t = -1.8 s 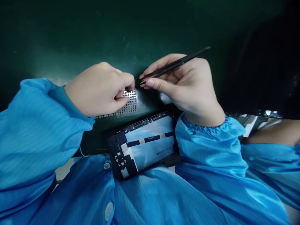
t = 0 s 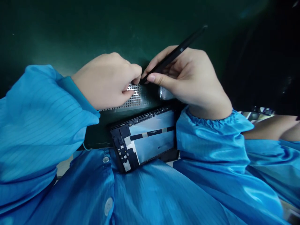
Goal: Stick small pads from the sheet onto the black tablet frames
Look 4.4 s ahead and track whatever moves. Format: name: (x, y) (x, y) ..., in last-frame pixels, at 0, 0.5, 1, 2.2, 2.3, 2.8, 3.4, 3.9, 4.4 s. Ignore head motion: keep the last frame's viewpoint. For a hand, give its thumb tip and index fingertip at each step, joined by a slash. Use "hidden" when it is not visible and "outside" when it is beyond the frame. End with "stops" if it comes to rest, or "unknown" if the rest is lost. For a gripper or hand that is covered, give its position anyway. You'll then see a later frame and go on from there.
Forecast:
black tweezers: (173, 55) (183, 127) (189, 123) (212, 117) (212, 117) (188, 64) (212, 67) (218, 114) (178, 68)
left hand: (129, 88)/(132, 86) (131, 87)/(131, 85) (131, 89)/(133, 85) (138, 89)/(129, 85) (139, 88)/(129, 84) (133, 89)/(131, 86) (128, 88)/(130, 85) (139, 84)/(129, 84) (131, 88)/(130, 86)
right hand: (142, 82)/(145, 72) (158, 120)/(164, 120) (148, 117)/(154, 110) (183, 111)/(189, 110) (179, 110)/(185, 110) (153, 90)/(158, 80) (174, 84)/(177, 82) (186, 108)/(188, 108) (148, 93)/(149, 82)

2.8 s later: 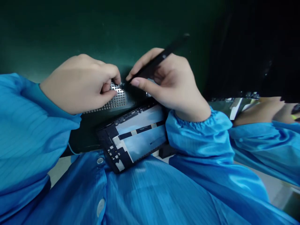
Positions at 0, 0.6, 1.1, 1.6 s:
black tweezers: (157, 61) (180, 61) (197, 106) (149, 66)
right hand: (129, 89)/(135, 79) (149, 82)/(153, 79) (168, 103)/(170, 102) (123, 93)/(128, 81)

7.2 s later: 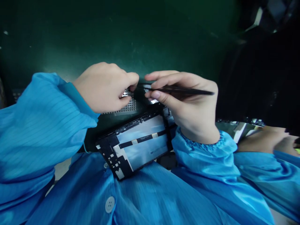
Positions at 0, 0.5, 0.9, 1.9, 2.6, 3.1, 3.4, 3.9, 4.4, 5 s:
black tweezers: (177, 91) (164, 84) (154, 135) (163, 87) (159, 136) (162, 92) (162, 91) (193, 120) (170, 93) (206, 113)
right hand: (148, 93)/(154, 86) (140, 97)/(142, 91) (137, 135)/(139, 129) (139, 101)/(142, 94) (133, 133)/(136, 130) (139, 104)/(142, 98) (139, 103)/(145, 97) (168, 116)/(171, 116) (147, 106)/(148, 102) (182, 108)/(185, 108)

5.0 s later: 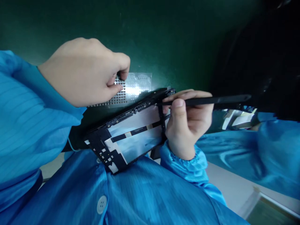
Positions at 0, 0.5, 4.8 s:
black tweezers: (204, 101) (201, 106) (190, 125)
left hand: (113, 82)/(114, 76) (113, 83)/(113, 75) (115, 81)/(108, 65)
right hand: (177, 96)/(180, 96) (165, 102)/(166, 99) (177, 133)/(169, 127)

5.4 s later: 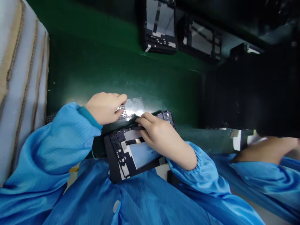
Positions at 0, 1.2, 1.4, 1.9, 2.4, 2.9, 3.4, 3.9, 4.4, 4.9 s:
black tweezers: hidden (140, 93) (140, 93) (146, 144) (147, 111) (141, 94) (154, 142) (151, 113) (141, 97) (173, 128)
left hand: (121, 111)/(122, 104) (118, 106)/(117, 108) (118, 106)/(117, 108) (118, 106)/(117, 109) (121, 107)/(118, 109) (121, 107)/(118, 108) (121, 107)/(117, 110) (122, 107)/(118, 109) (122, 107)/(118, 107) (125, 106)/(116, 105)
right hand: (142, 128)/(135, 126) (125, 106)/(129, 100) (124, 105)/(128, 100) (133, 145)/(133, 141) (129, 121)/(131, 115) (126, 109)/(129, 102) (139, 142)/(140, 138) (133, 121)/(133, 117) (126, 112)/(129, 105) (156, 127)/(158, 126)

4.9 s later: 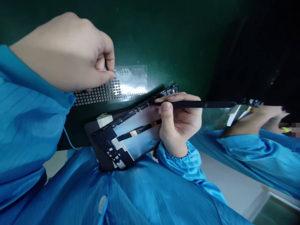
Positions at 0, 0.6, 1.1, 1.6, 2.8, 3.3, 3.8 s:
black tweezers: (193, 104) (152, 46) (201, 44) (202, 98) (231, 110) (209, 139) (172, 158)
black tablet frame: (139, 128) (139, 128) (139, 128) (139, 128) (139, 128) (139, 128) (146, 130)
left hand: (112, 69)/(98, 71) (121, 70)/(103, 72) (129, 56)/(99, 70) (114, 68)/(99, 61) (116, 73)/(97, 55) unknown
right hand: (162, 104)/(166, 102) (121, 73)/(124, 66) (156, 67)/(156, 63) (168, 98)/(170, 96) (205, 110)/(204, 110) (185, 134)/(190, 133) (163, 154)/(162, 157)

